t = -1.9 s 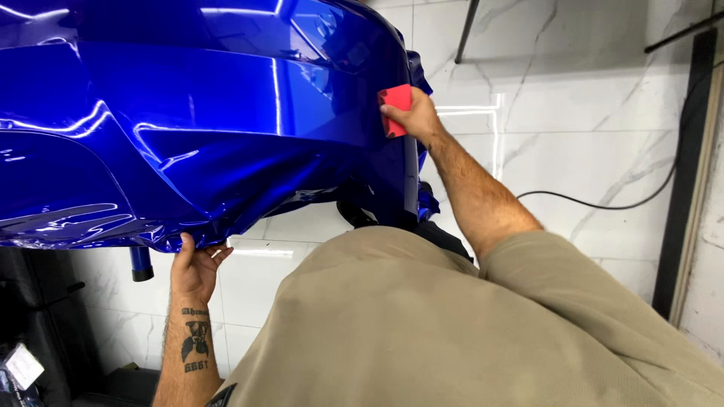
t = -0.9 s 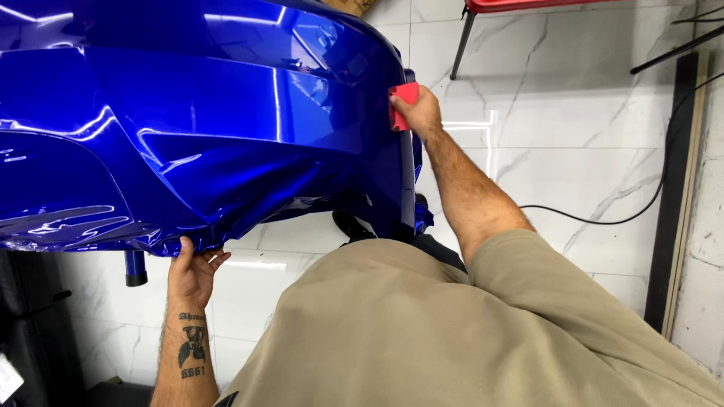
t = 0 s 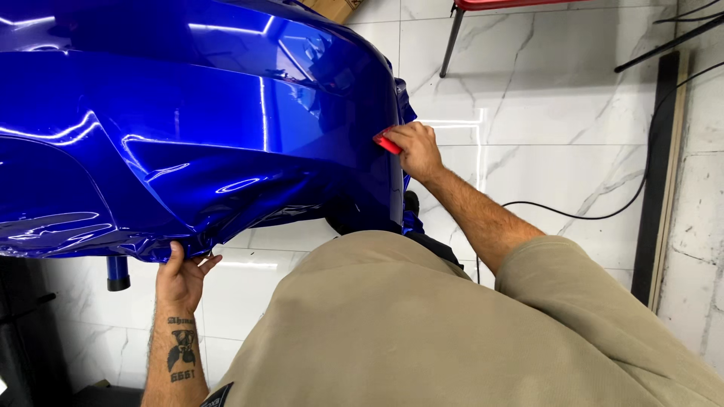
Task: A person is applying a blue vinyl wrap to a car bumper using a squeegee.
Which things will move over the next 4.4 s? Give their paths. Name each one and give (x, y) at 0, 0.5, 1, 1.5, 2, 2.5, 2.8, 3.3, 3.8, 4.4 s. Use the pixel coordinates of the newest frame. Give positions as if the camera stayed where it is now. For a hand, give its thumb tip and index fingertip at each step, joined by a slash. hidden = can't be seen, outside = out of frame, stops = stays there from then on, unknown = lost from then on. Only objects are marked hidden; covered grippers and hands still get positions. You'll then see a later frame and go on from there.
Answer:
red squeegee: (387, 144) (413, 168) (386, 179) (386, 182) (383, 167) (385, 174) (380, 163) (383, 173) (385, 177) (418, 122)
left hand: (169, 240)/(184, 238) (122, 249)/(153, 232) (111, 246)/(149, 227) (111, 247)/(152, 223) stops
right hand: (400, 140)/(384, 136) (410, 156)/(401, 141) (384, 156)/(383, 133) (383, 161)/(384, 137) (380, 142)/(379, 120) (379, 144)/(378, 120) (378, 139)/(378, 114) (379, 144)/(379, 120) (378, 147)/(377, 121) (419, 93)/(410, 109)

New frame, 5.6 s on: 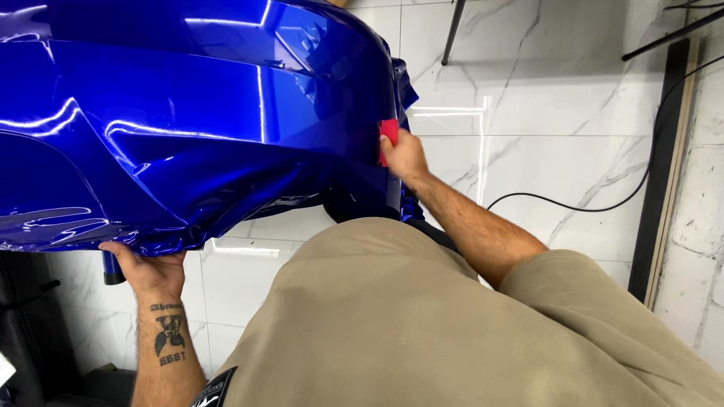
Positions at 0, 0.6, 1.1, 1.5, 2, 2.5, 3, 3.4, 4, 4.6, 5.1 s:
red squeegee: (388, 140) (284, 121) (297, 83) (252, 98) (320, 140) (233, 107) (159, 97) (191, 96) (238, 95) (249, 75) (326, 108)
left hand: (103, 247)/(139, 205) (98, 252)/(143, 215) (97, 249)/(123, 223) (109, 252)/(135, 229) (77, 267)/(109, 232) (82, 270)/(108, 228) (76, 275)/(110, 228) (78, 275)/(111, 227) (91, 265)/(116, 222) stops
right hand: (382, 136)/(384, 139) (294, 130)/(305, 129) (301, 96)/(311, 97) (260, 109)/(272, 101) (319, 128)/(309, 127) (223, 96)/(221, 100) (149, 82)/(136, 82) unknown

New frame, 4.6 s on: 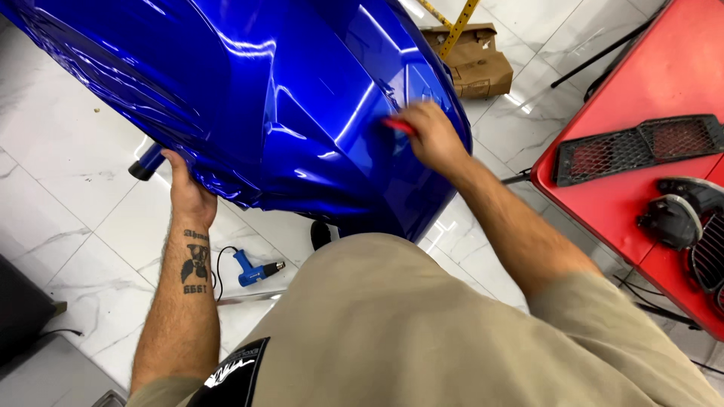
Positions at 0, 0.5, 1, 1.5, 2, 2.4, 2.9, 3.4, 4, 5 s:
red squeegee: (398, 125) (421, 184) (445, 230) (433, 218) (423, 254) (404, 285) hidden hidden (399, 265) (429, 243)
left hand: (161, 149)/(200, 131) (170, 152)/(201, 132) (179, 149)/(204, 134) (185, 153)/(213, 132) (184, 152)/(218, 133) (188, 151)/(218, 135) (197, 150)/(222, 135) (196, 149)/(222, 134) (195, 154)/(224, 137) (145, 168)/(189, 158)
right hand: (406, 130)/(391, 121) (411, 176)/(412, 171) (442, 226)/(439, 222) (438, 224)/(432, 215) (419, 254)/(425, 245) (411, 262)/(412, 262) (418, 237)/(420, 233) (409, 252)/(410, 248) (395, 254)/(400, 251) (433, 234)/(436, 235)

